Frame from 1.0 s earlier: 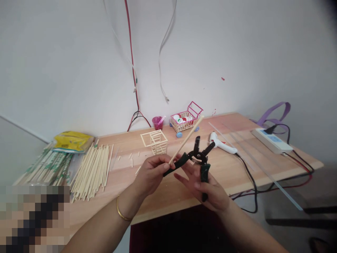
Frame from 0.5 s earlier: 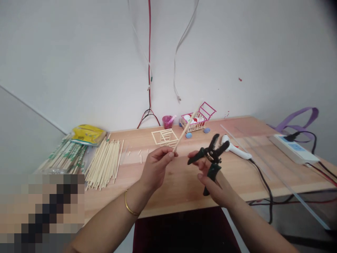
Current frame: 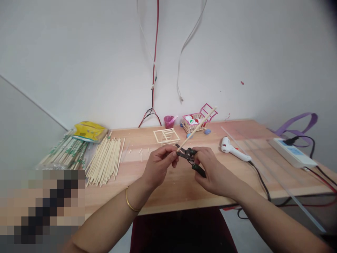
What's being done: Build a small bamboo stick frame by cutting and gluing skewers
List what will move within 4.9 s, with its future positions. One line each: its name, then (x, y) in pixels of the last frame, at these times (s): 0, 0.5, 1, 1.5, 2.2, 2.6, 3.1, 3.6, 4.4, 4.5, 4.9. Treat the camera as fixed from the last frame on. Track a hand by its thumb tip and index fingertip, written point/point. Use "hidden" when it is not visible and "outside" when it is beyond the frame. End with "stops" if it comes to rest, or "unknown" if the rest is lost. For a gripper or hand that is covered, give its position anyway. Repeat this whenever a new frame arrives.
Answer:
dark green-handled cutting pliers: (190, 156) (185, 155) (189, 162) (194, 191) (195, 183) (210, 167) (198, 149) (196, 153) stops
long bamboo skewer: (196, 129) (199, 132) (202, 138) (199, 165) (198, 158) (195, 155) (192, 152) stops
short bamboo stick piece: hidden hidden hidden hidden hidden (182, 168) (180, 167) (180, 158) (167, 132) (167, 132) (168, 134)
left hand: (178, 153)/(179, 154) (179, 153)/(178, 156) (185, 162)/(184, 155) (192, 195)/(208, 179) (191, 192)/(204, 171) (187, 175)/(191, 155) (186, 172)/(189, 159) (189, 166)/(175, 153) (158, 130)/(159, 133) (159, 131)/(161, 134) (163, 134)/(165, 137)
right hand: (200, 172)/(197, 166) (194, 169)/(192, 163) (200, 175)/(190, 152) (204, 194)/(189, 180) (201, 192)/(185, 174) (213, 176)/(200, 157) (198, 155)/(200, 143) (188, 163)/(182, 165) (175, 132)/(173, 133) stops

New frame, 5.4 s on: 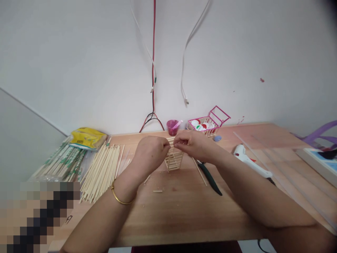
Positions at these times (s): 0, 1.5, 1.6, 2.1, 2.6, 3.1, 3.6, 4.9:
short bamboo stick piece: (172, 145) (171, 144) (172, 145) (174, 143) (175, 151) (178, 152) (179, 151) (188, 167)
bamboo stick frame: (173, 155) (173, 155) (173, 155) (170, 149) (168, 151) (170, 152) (165, 151) (155, 150)
left hand: (168, 145)/(168, 151) (162, 141)/(164, 146) (156, 135)/(155, 139) (166, 140)/(156, 132) (169, 154)/(158, 135) (171, 154)/(163, 141) (164, 147)/(158, 139) (189, 167)/(185, 167)
right hand: (176, 144)/(177, 148) (177, 143)/(180, 143) (177, 143)/(180, 143) (176, 141)/(180, 141) (178, 151)/(183, 151) (183, 150)/(185, 154) (184, 153)/(186, 154) (205, 166)/(215, 160)

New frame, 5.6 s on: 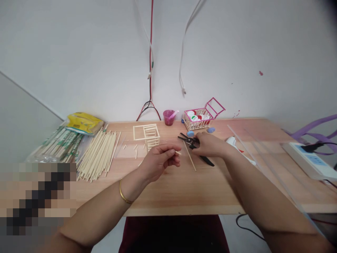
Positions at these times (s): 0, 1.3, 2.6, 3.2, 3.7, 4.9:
dark green-handled cutting pliers: (195, 144) (181, 148) (179, 148) (179, 149) (179, 149) (214, 146)
left hand: (178, 151)/(180, 149) (174, 149)/(174, 148) (173, 149)/(173, 147) (173, 149)/(174, 148) (173, 147)/(173, 149) (174, 152)/(168, 160)
right hand: (194, 149)/(195, 143) (185, 158)/(175, 140) (182, 157)/(174, 141) (183, 158)/(173, 143) (183, 155)/(175, 143) (180, 150)/(174, 149)

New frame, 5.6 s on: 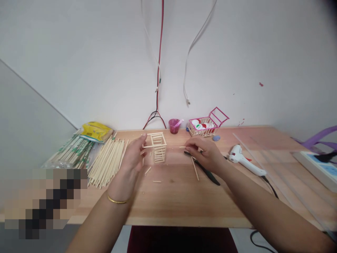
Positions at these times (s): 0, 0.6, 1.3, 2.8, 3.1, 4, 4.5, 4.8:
short bamboo stick piece: (183, 147) (181, 147) (179, 152) stops
bamboo stick frame: (156, 146) (171, 150) (173, 153) stops
left hand: (146, 133)/(145, 140) (173, 151)/(171, 148) (176, 154)/(175, 152) (174, 155)/(172, 159) stops
right hand: (187, 148)/(185, 149) (189, 149)/(185, 149) (186, 154)/(181, 155) (182, 156)/(187, 161) (182, 154)/(186, 159) (181, 154)/(187, 161) (184, 151)/(185, 159) (184, 153)/(185, 159)

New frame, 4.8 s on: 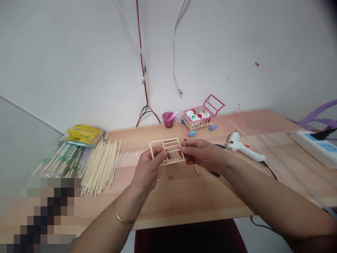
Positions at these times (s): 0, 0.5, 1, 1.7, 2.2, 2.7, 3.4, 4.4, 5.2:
short bamboo stick piece: (174, 150) (173, 151) (174, 152) (174, 153) (174, 153) (172, 153) (162, 147) (164, 150) (164, 146)
bamboo stick frame: (168, 151) (167, 151) (167, 152) (170, 153) (169, 154) (167, 152) (159, 147) (160, 149) (159, 146)
white hot glue gun: (244, 147) (244, 147) (244, 147) (244, 147) (244, 147) (244, 147) (244, 147) hidden (191, 146)
left hand: (168, 152)/(167, 156) (167, 151)/(166, 156) (169, 153)/(168, 157) (167, 155)/(170, 159) (170, 155)/(169, 160) (169, 152)/(168, 159) (157, 145)/(157, 148) (160, 151)/(161, 150) (159, 149)/(160, 141)

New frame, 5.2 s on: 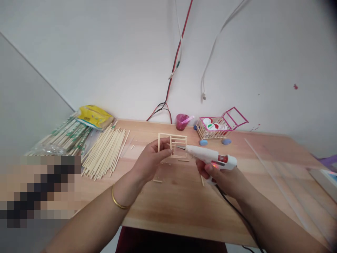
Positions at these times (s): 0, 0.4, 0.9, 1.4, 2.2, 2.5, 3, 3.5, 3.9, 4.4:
short bamboo stick piece: (179, 148) (179, 149) (180, 149) hidden hidden hidden (185, 151) hidden hidden hidden
bamboo stick frame: (173, 147) (175, 148) (175, 148) (172, 146) (171, 146) (172, 148) (180, 154) (174, 150) (172, 144) (168, 142)
white hot glue gun: (212, 157) (208, 158) (211, 157) (208, 164) (206, 165) (210, 162) (220, 158) (213, 168) (206, 170) (204, 171)
left hand: (173, 151)/(174, 142) (175, 152)/(176, 143) (177, 153)/(175, 150) (175, 153)/(173, 154) (175, 153)/(173, 155) (176, 150)/(172, 153) (182, 156)/(178, 156) (178, 152)/(174, 152) (175, 151)/(174, 154) (172, 152)/(172, 155)
right hand: (202, 165)/(203, 172) (198, 166)/(201, 172) (199, 167)/(202, 170) (193, 173)/(200, 174) (192, 171)/(201, 172) (194, 169)/(200, 169) (199, 160)/(203, 159) (194, 171)/(202, 170) (190, 173)/(200, 174) (190, 173)/(199, 172)

